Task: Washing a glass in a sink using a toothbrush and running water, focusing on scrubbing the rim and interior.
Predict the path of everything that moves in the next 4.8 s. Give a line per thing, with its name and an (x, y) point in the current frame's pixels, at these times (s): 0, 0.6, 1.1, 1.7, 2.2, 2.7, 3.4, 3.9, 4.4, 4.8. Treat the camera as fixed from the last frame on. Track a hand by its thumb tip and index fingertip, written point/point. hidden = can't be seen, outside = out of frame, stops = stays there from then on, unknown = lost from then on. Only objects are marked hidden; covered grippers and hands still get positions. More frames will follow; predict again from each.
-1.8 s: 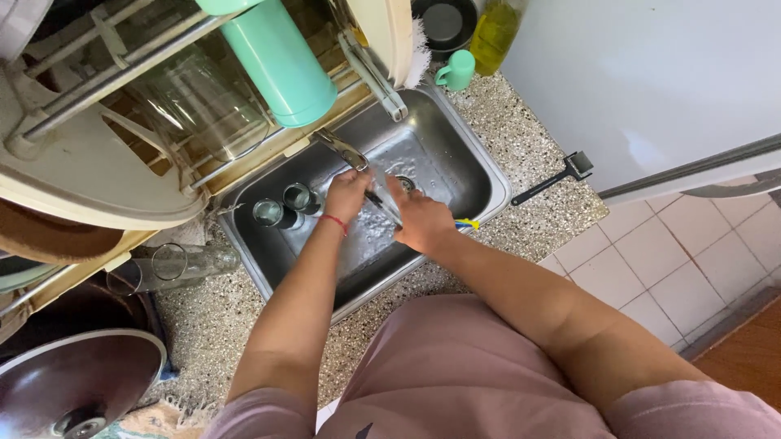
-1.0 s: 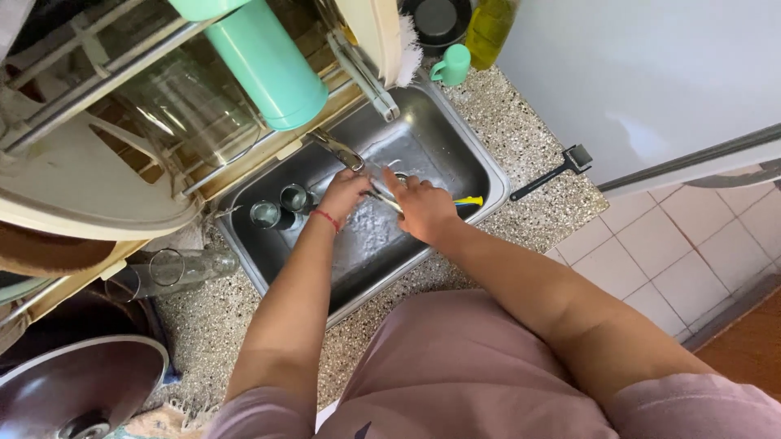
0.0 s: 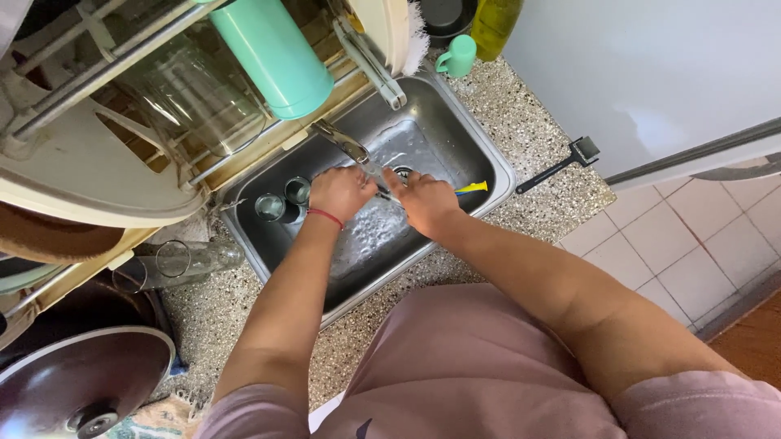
clear drinking glass with black label remnants: (381, 188) (379, 185) (380, 181) (374, 193) (382, 200) (387, 208) (373, 240) (375, 243) (378, 235) (383, 230)
blue and yellow toothbrush: (459, 190) (455, 182) (455, 178) (449, 204) (428, 231) (454, 250) (444, 252) (406, 233) (406, 216) (410, 213)
left hand: (373, 183)/(359, 193) (372, 178)/(354, 190) (375, 173)/(352, 185) (369, 160)/(350, 167) (354, 159)/(366, 170) (309, 150)/(308, 142) (367, 252)/(393, 244) (376, 257)/(391, 250) (381, 251)/(392, 240) (391, 253)/(395, 221)
right hand: (411, 213)/(388, 169) (412, 198)/(395, 169) (412, 191)/(398, 167) (384, 209)/(392, 181) (369, 200)/(390, 188) (397, 227)/(405, 202) (419, 261)/(418, 255) (402, 246)/(411, 249) (400, 229)/(419, 233) (417, 236)/(425, 237)

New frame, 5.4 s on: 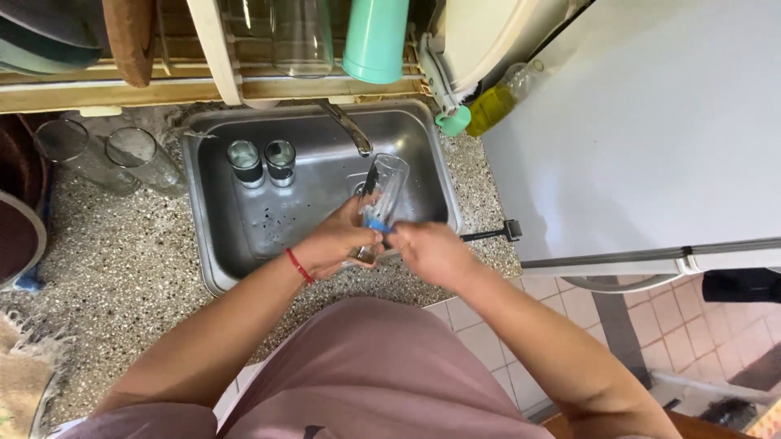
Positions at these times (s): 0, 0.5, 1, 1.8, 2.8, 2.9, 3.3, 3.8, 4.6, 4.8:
clear drinking glass with black label remnants: (379, 205) (381, 205) (381, 203) (370, 216) (365, 206) (353, 198) (346, 199) (349, 192) stops
blue and yellow toothbrush: (397, 234) (403, 217) (412, 209) (414, 226) (392, 187) (379, 181) (364, 180) (372, 173) stops
left hand: (383, 239)/(381, 203) (382, 244)/(380, 205) (388, 244)/(379, 195) (396, 241)/(364, 192) (381, 196)/(369, 196) (369, 189)/(358, 194) (361, 180)/(350, 178) (361, 160)/(354, 183) (354, 164)/(345, 181) (362, 172)/(350, 160)
right hand: (392, 240)/(399, 246) (396, 228)/(409, 238) (404, 217)/(414, 227) (389, 235)/(399, 213) (394, 176)/(383, 175) (374, 172)/(370, 174) (363, 169)/(352, 174) (366, 160)/(356, 169) stops

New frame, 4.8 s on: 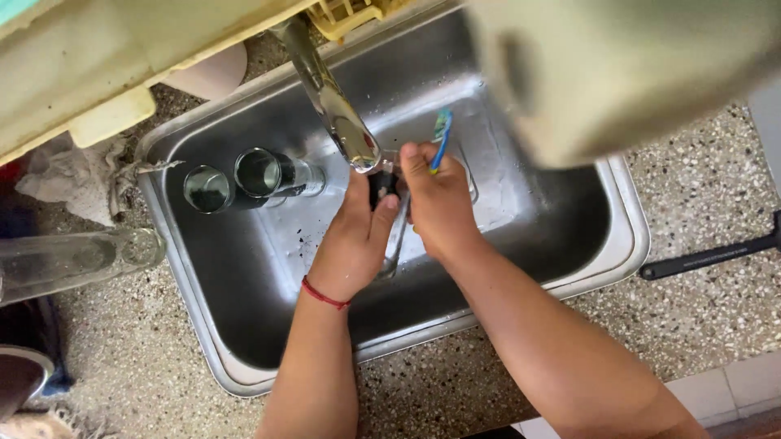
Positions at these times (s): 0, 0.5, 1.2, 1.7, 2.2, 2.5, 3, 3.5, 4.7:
clear drinking glass with black label remnants: (387, 215) (380, 212) (377, 216) (396, 226) (405, 195) (384, 219) (380, 208) (383, 201) (383, 192)
blue and yellow toothbrush: (434, 167) (417, 195) (433, 164) (443, 164) (458, 149) (435, 161) (423, 164) (421, 173) (420, 173)
left hand: (392, 189)/(376, 156) (370, 153)/(372, 168) (281, 47)/(280, 25) (406, 183)/(381, 144) (401, 204)/(374, 180) (402, 249)/(391, 211) (408, 234)/(378, 189) (401, 230)/(370, 187) (394, 227)/(362, 181)
right hand: (410, 147)/(402, 172) (393, 161)/(385, 185) (413, 144)/(402, 170) (426, 142)/(413, 169) (440, 126)/(426, 143) (407, 150)/(400, 162) (421, 163)/(434, 184) (419, 172)/(420, 195) (419, 174)/(420, 199)

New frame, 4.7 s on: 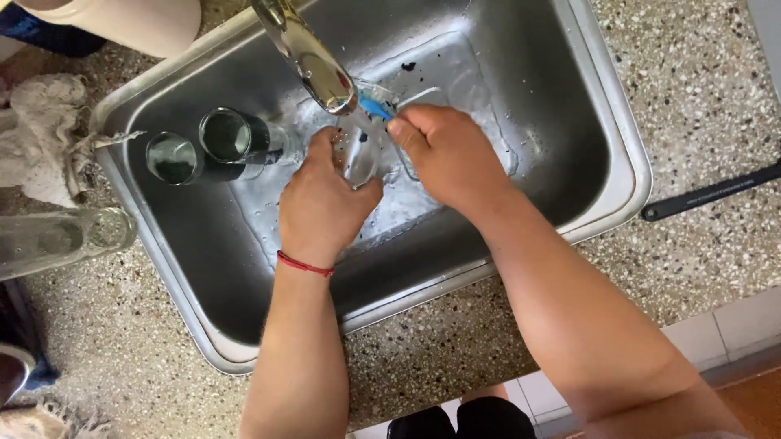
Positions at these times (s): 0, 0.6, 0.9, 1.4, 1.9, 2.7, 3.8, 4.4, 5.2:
clear drinking glass with black label remnants: (362, 146) (358, 145) (349, 146) (348, 156) (351, 165) (354, 171) (358, 168) (362, 165) (362, 163)
blue and yellow toothbrush: (400, 122) (381, 156) (374, 182) (381, 151) (397, 120) (393, 149) (390, 168) (404, 147) (396, 137)
left hand: (376, 183)/(339, 137) (372, 181)/(331, 134) (372, 178)/(325, 127) (363, 191)/(330, 139) (377, 203)/(362, 165) (370, 201)/(366, 176) (378, 190)/(369, 165) (386, 193)/(375, 170) (383, 189)/(374, 158)
right hand: (400, 123)/(402, 152) (379, 159)/(376, 177) (368, 184)/(379, 200) (382, 149)/(389, 177) (397, 124)/(407, 146) (406, 125)/(400, 138) (388, 171)/(385, 182) (408, 153)/(395, 168) (397, 137)/(397, 162)

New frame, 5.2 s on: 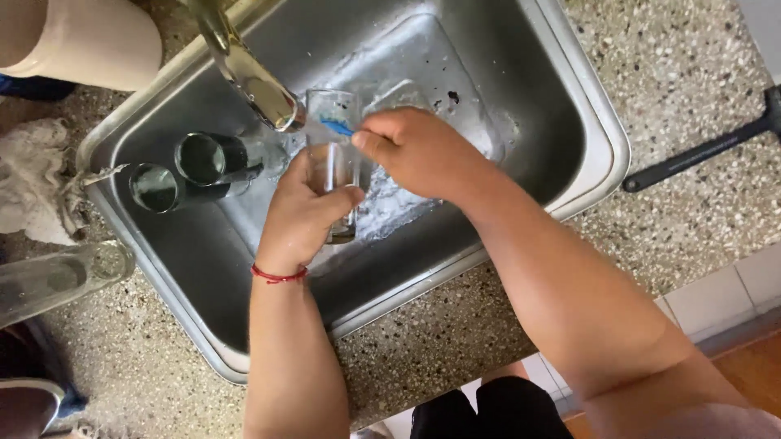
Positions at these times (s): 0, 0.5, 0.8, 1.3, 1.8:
blue and yellow toothbrush: (364, 138) (371, 126) (363, 136) (365, 146) (366, 156)
left hand: (358, 191)/(347, 161) (357, 195)/(349, 167) (355, 198)/(345, 166) (352, 206)/(344, 170) (350, 212)/(344, 177)
right hand: (364, 137)/(369, 162) (365, 125)/(362, 139) (367, 131)/(363, 153) (359, 151)/(363, 169) (360, 157)/(364, 169)

